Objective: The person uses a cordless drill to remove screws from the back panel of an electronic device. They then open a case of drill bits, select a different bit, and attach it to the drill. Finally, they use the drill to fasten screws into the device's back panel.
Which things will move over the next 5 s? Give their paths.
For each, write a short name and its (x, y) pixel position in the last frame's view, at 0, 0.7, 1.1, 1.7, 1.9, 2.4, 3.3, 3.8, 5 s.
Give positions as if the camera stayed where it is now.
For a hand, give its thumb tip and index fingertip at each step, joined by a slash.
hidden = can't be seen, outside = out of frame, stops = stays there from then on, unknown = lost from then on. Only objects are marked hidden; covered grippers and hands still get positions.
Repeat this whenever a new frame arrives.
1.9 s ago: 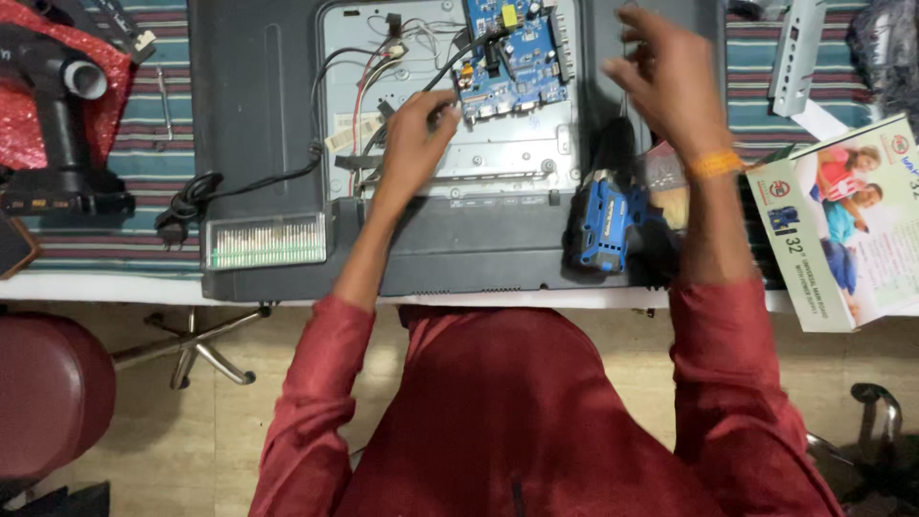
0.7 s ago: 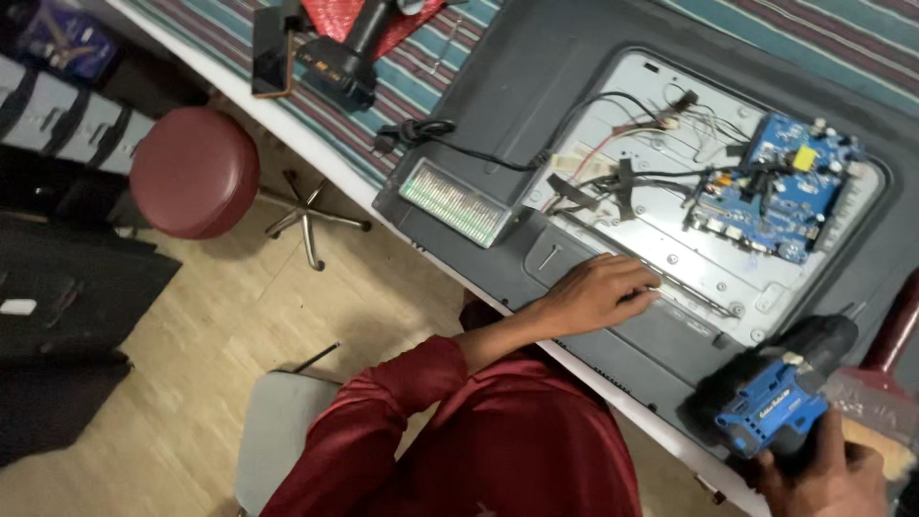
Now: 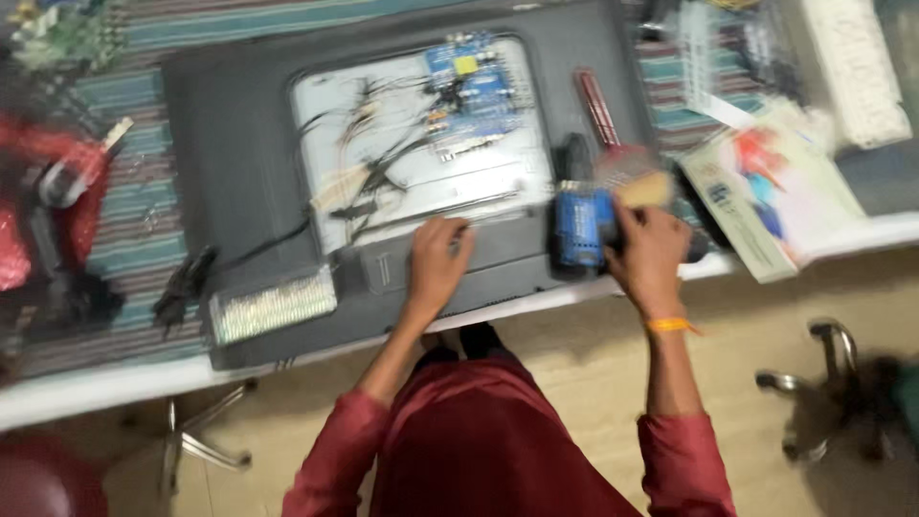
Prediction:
blue and black cordless drill: (583, 223) (586, 227) (528, 281) (514, 295) stops
thin metal drill bit: hidden (577, 137) (537, 167) (474, 214) stops
left hand: (473, 233)/(467, 226) (489, 237)/(483, 235) (489, 240)/(489, 236) (492, 247)/(480, 241) (493, 262)/(478, 253) (497, 279)/(493, 271) stops
right hand: (605, 252)/(615, 201) (612, 256)/(621, 196) (565, 315)/(559, 251) (542, 319)/(524, 253) (542, 311)/(523, 248) (546, 304)/(523, 250) (545, 303)/(527, 250) (541, 307)/(524, 251) (536, 312)/(525, 250)

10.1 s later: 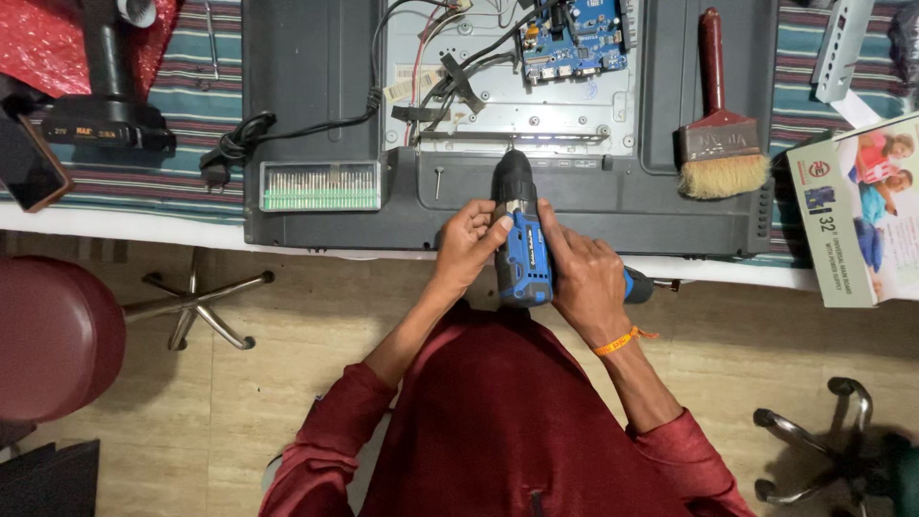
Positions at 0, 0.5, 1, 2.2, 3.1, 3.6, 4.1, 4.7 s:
right hand: (553, 266)/(546, 200) (558, 261)/(545, 200) (546, 265)/(542, 199) (541, 269)/(541, 200) (535, 268)/(544, 201) (541, 267)/(545, 200) (560, 264)/(546, 202) (523, 279)/(532, 210)

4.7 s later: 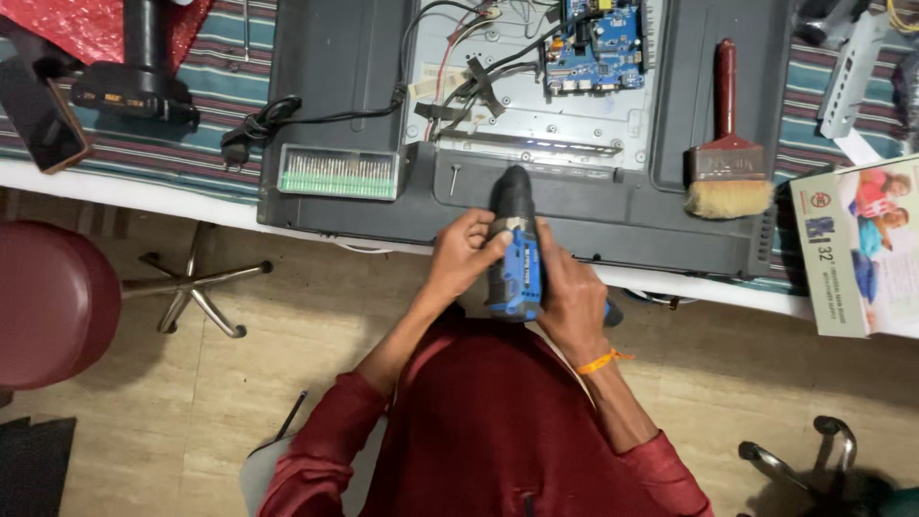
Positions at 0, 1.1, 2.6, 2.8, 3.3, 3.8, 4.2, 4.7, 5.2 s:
left hand: (506, 238)/(499, 221) (516, 229)/(507, 217) (516, 230)/(504, 216) (518, 230)/(505, 218) (521, 231)/(507, 220) (497, 232)/(482, 217) (529, 240)/(511, 212) (522, 233)/(513, 210) (523, 234)/(510, 208)
right hand: (527, 285)/(542, 218) (541, 273)/(549, 210) (532, 273)/(550, 209) (532, 273)/(551, 211) (529, 273)/(554, 211) (516, 275)/(530, 212) (537, 276)/(554, 211) (534, 271)/(550, 205) (529, 267)/(550, 205)

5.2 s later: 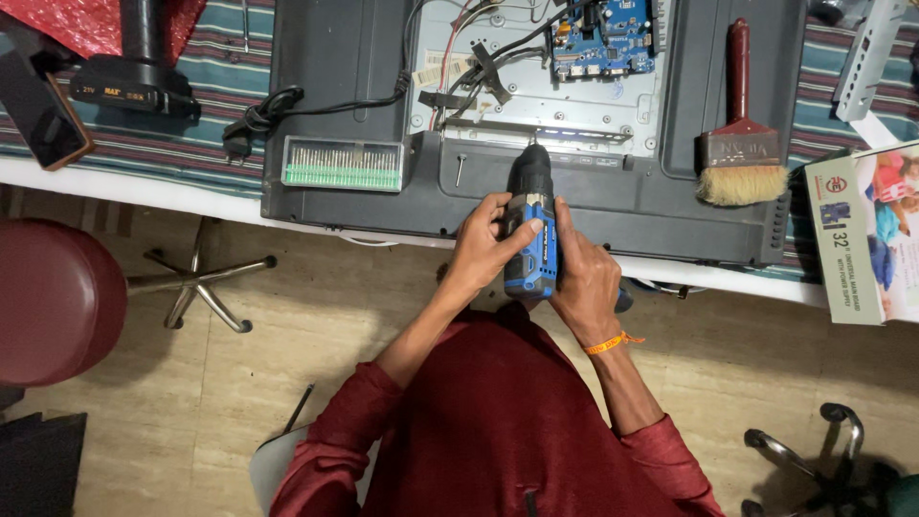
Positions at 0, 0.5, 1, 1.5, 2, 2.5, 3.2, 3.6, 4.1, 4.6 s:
blue and black cordless drill: (531, 237) (530, 240) (527, 239) (527, 241) (548, 283) (579, 347) (569, 348) (567, 351) (563, 348) (617, 386)
thin metal drill bit: (534, 136) (532, 137) (535, 136) (531, 136) (578, 166) (601, 220) (576, 223) (569, 226) (566, 224) (646, 262)
left hand: (536, 225)/(522, 198) (533, 227)/(522, 201) (528, 229)/(519, 200) (527, 232)/(516, 200) (543, 294)/(533, 235) (573, 206)/(594, 209) (572, 206)/(584, 210) (564, 210)/(574, 217) (561, 209)/(565, 209) (655, 238)/(626, 242)
right hand: (541, 259)/(564, 195) (542, 269)/(562, 196) (547, 264)/(558, 197) (551, 263)/(559, 198) (550, 310)/(584, 248) (584, 341)/(618, 310) (578, 340)/(605, 308) (573, 343)/(601, 308) (571, 352)/(597, 314) (621, 387)/(662, 356)

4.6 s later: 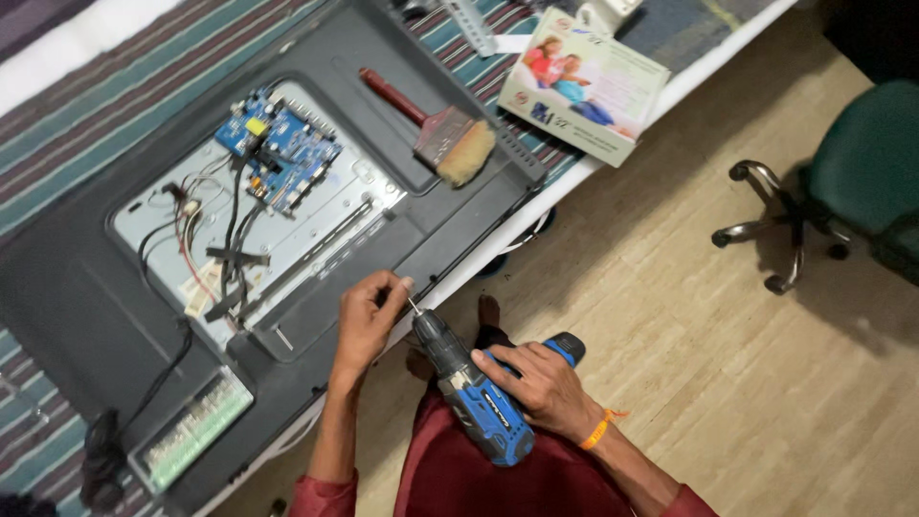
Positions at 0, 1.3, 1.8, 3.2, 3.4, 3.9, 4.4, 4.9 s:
blue and black cordless drill: (480, 396) (821, 112) (804, 39) outside outside (745, 34) (779, 17) (737, 27)
thin metal drill bit: (412, 303) (780, 21) outside hidden hidden outside outside outside
left hand: (407, 282)/(400, 299) (782, 28)/(784, 47) outside outside outside outside/(697, 3) outside/(696, 13) (694, 17)/(709, 33)
right hand: (491, 390)/(474, 349) (793, 127)/(817, 113) (787, 52)/(805, 11) outside outside (760, 33)/outside (780, 35)/outside (777, 33)/outside

